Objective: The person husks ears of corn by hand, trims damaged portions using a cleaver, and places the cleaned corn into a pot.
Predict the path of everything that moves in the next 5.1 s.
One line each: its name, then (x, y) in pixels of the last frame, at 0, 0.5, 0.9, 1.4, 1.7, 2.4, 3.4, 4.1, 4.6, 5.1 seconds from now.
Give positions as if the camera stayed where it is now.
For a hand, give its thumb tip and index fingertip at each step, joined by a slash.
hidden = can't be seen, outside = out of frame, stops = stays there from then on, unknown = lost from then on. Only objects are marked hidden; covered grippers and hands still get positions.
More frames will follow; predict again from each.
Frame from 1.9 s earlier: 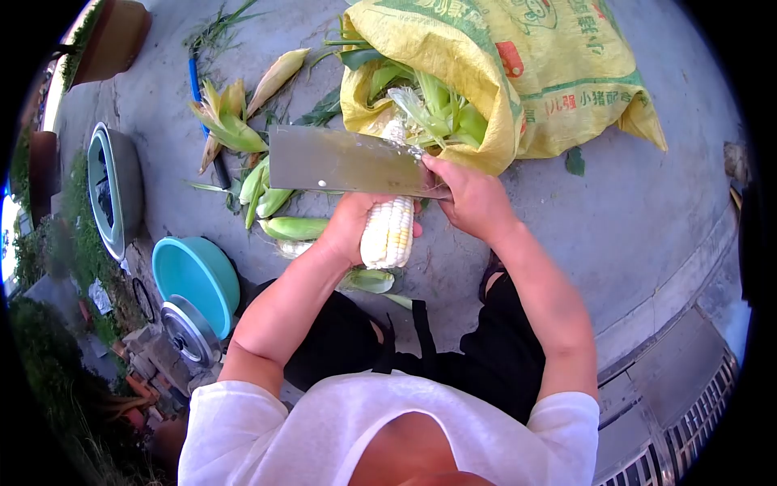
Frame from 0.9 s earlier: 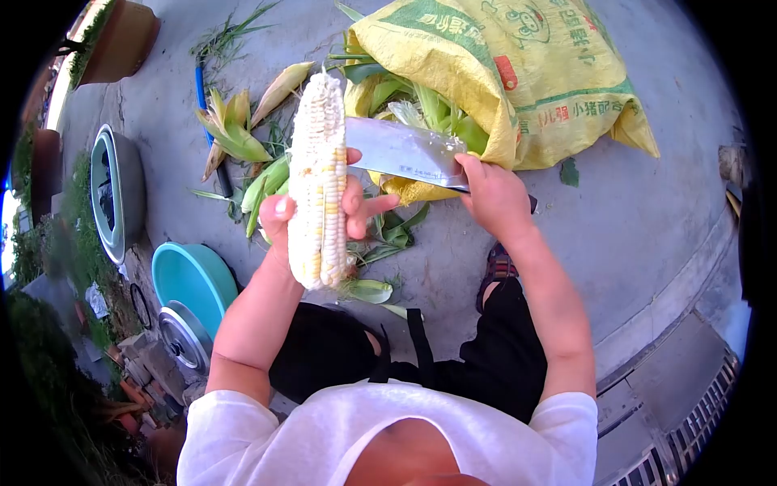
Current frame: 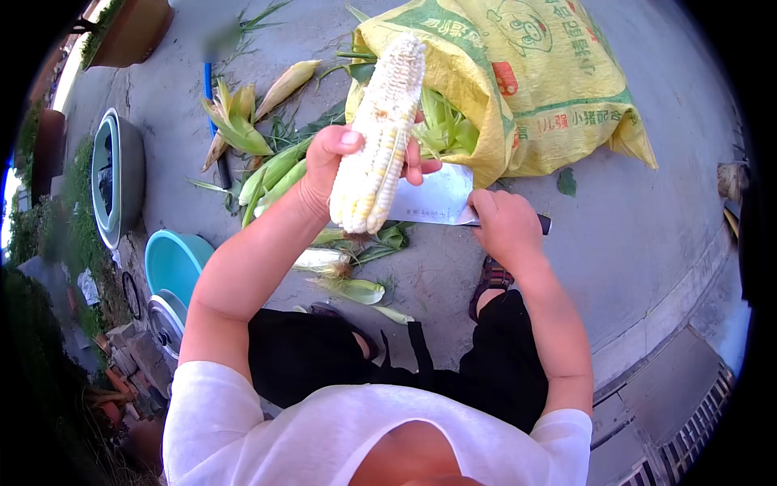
steel cleaver with dark handle: (435, 197) (358, 133) (361, 67) (311, 117) (299, 103) (149, 168) (200, 262) (202, 277) (186, 288) (156, 258)
husked white and yellow corn cob: (380, 134) (334, 236) (297, 266) (351, 217) (316, 232) (194, 325) (231, 410) (216, 367) (217, 372) (223, 372)
left hand: (350, 133)/(427, 115) (245, 309)/(386, 264) (224, 346)/(349, 283) (345, 308)/(299, 216) (318, 320)/(254, 235) (221, 424)/(176, 327) (226, 410)/(228, 407) (219, 364)/(219, 376) (222, 376)/(219, 382) (234, 387)/(226, 382)
right hand: (478, 221)/(480, 207) (453, 208)/(463, 184) (417, 209)/(426, 170) (356, 263)/(364, 185) (358, 258)/(367, 195) (274, 305)/(264, 239) (236, 298)/(237, 271) (234, 310)/(233, 288) (216, 317)/(208, 296) (179, 266)/(164, 260)

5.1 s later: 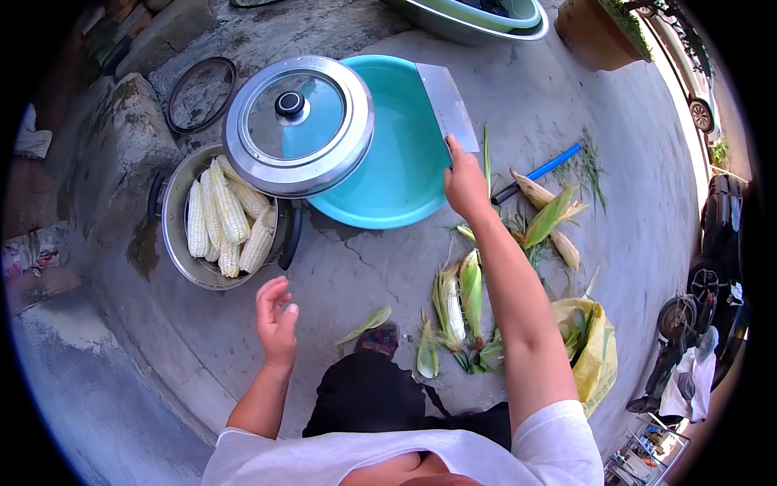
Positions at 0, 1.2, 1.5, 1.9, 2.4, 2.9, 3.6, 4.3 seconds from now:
ear of corn with a brown blemish: (471, 292) (471, 292) (471, 292) (491, 288) (529, 345) (569, 345) (586, 343) (568, 320)
left hand: (292, 307)/(284, 285) (466, 289)/(474, 279) (479, 300)/(494, 298) (469, 294)/(478, 276) (517, 360)/(513, 340) (545, 354)/(567, 329) (584, 347)/(592, 331) (584, 269)/(586, 276)
right hand: (450, 170)/(453, 139) (471, 325)/(488, 304) (471, 350)/(488, 335) (496, 353)/(509, 345) (556, 341)/(551, 335) (590, 340)/(587, 338) (586, 348)/(588, 342) (566, 361)/(565, 365)

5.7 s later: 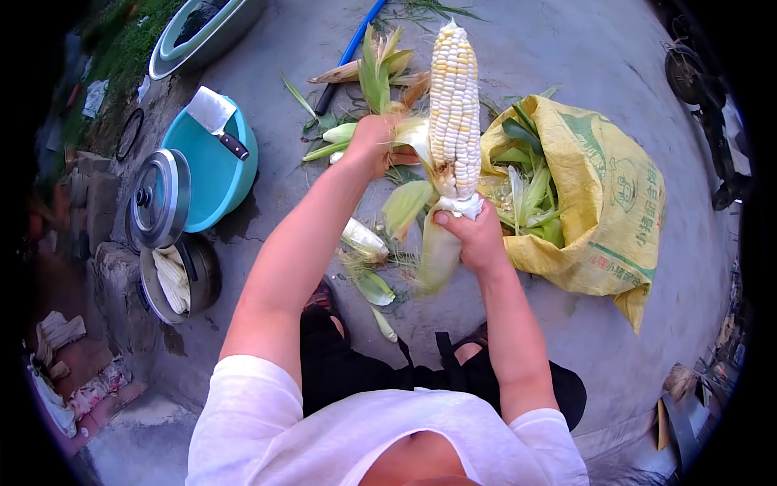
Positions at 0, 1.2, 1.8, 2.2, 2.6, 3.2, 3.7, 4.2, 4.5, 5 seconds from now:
ear of corn with a brown blemish: (454, 115) (435, 139) (453, 143) (445, 138) (399, 114) (380, 112) (424, 131) (439, 120) (377, 101) (483, 194)
bunch of pale green corn husks: hidden hidden hidden hidden (491, 170) (532, 188) (535, 205) stops
left hand: (397, 107)/(416, 119) (421, 104)/(444, 116) (453, 142)/(461, 129) (431, 104)/(459, 123) (375, 79)/(413, 89) (341, 77)/(400, 81) (388, 92)/(446, 94) (421, 98)/(446, 94) (345, 72)/(399, 60) (476, 195)/(501, 159)
right hand: (435, 218)/(436, 196) (435, 220)/(448, 205) (434, 212)/(433, 186) (425, 216)/(432, 188) (454, 210)/(470, 193) (529, 204)/(554, 173) (523, 191)/(530, 175) (518, 148)/(517, 150) (505, 215)/(512, 204) (571, 181)/(522, 115)

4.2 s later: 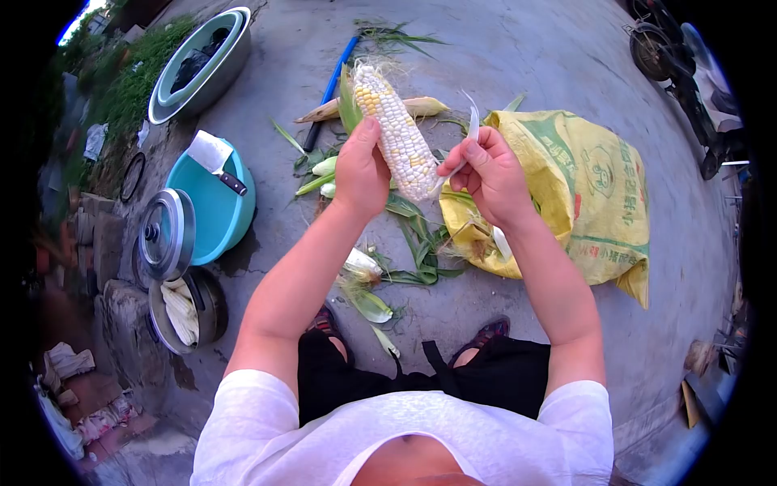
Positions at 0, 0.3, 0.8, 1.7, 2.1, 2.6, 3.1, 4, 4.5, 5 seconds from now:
steel cleaver with dark handle: (215, 159) (215, 159) (215, 159) (215, 159) (215, 159) (215, 159) (215, 159) (215, 159) (211, 157) (309, 78)
ear of corn with a brown blemish: (396, 134) (344, 125) (435, 184) (390, 165) (381, 140) (403, 186) (425, 184) (297, 115) (197, 154) (244, 131)
left hand: (377, 117)/(399, 111) (316, 105)/(357, 90) (424, 182)/(452, 156) (370, 132)/(424, 133) (347, 113)/(391, 87) (380, 174)/(435, 171) (397, 193)/(444, 164) (274, 101)/(317, 85) (182, 170)/(212, 129) (236, 152)/(261, 104)
right hand: (464, 143)/(465, 146) (480, 215)/(486, 204) (498, 151)/(459, 114) (498, 189)/(502, 167) (436, 200)/(410, 175) (468, 187)/(461, 141) (489, 174)/(490, 142) (295, 197)/(293, 169) (226, 191)/(220, 166) (317, 153)/(328, 116)

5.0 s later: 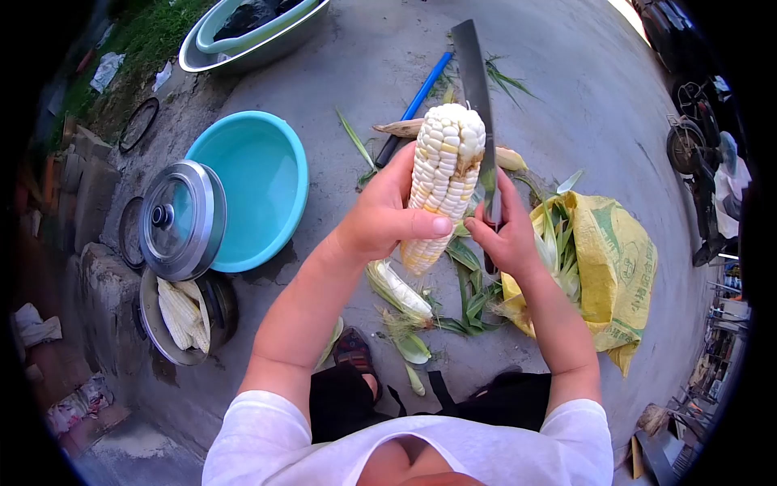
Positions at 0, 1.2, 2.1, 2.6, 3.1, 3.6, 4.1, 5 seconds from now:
steel cleaver with dark handle: (481, 122) (649, 272) (625, 271) (631, 263) (645, 275) (652, 280) (580, 336) (569, 312)
ear of corn with a brown blemish: (441, 185) (617, 310) (617, 270) (585, 324) (581, 297) (597, 295) (601, 285) (582, 281)
left hand: (449, 228)/(456, 147) (612, 339)/(632, 278) (616, 281)/(621, 247) (597, 325)/(591, 311) (594, 304)/(588, 278) (606, 308)/(601, 279) (592, 300)/(589, 295) (571, 295)/(567, 298)
right hand: (470, 220)/(485, 177) (643, 297)/(628, 286) (631, 299)/(605, 288) (618, 294)/(605, 285) (611, 322)/(615, 306) (619, 324)/(624, 305) (599, 338)/(617, 323) (585, 323)/(596, 312)

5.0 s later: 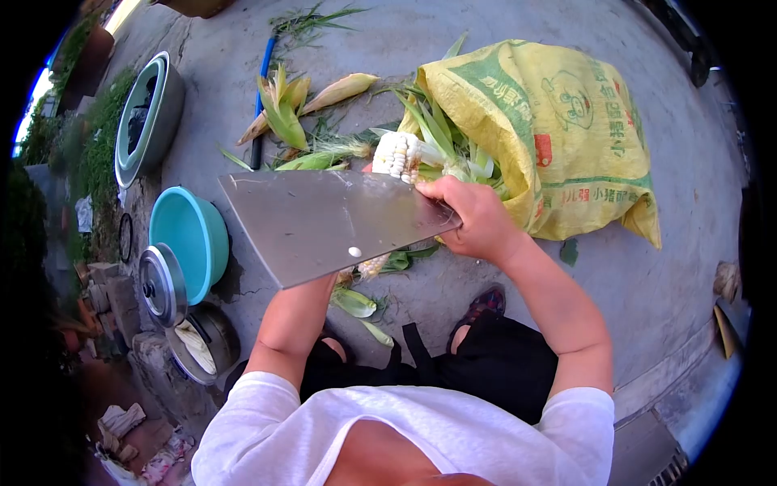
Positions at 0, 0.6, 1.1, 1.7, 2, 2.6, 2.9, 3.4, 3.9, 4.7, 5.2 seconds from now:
steel cleaver with dark handle: (352, 219) (427, 156) (491, 107) (428, 116) (434, 101) (453, 101) (484, 98) (456, 75) (279, 154) (259, 171) (252, 174)
ear of corn with a brown blemish: (395, 164) (421, 214) (373, 198) (398, 213) (422, 227) (419, 211) (375, 185) (319, 176) (214, 300) (193, 359) (192, 369)
left hand: (370, 192)/(393, 194) (420, 188)/(438, 192) (379, 200)/(388, 171) (402, 245)/(399, 169) (366, 204)/(388, 182) (426, 217)/(426, 181) (344, 175)/(382, 156) (332, 219)/(319, 144) (218, 305)/(207, 284) (187, 355)/(189, 356) (190, 363)/(190, 371)
right hand: (430, 215)/(424, 193) (447, 186)/(452, 174) (487, 170)/(491, 164) (411, 187)/(420, 156) (425, 177)/(433, 151) (433, 163)/(446, 149) (457, 156)/(465, 146) (430, 166)/(449, 132) (318, 223)/(327, 201) (286, 208)/(294, 200) (280, 215)/(290, 206)

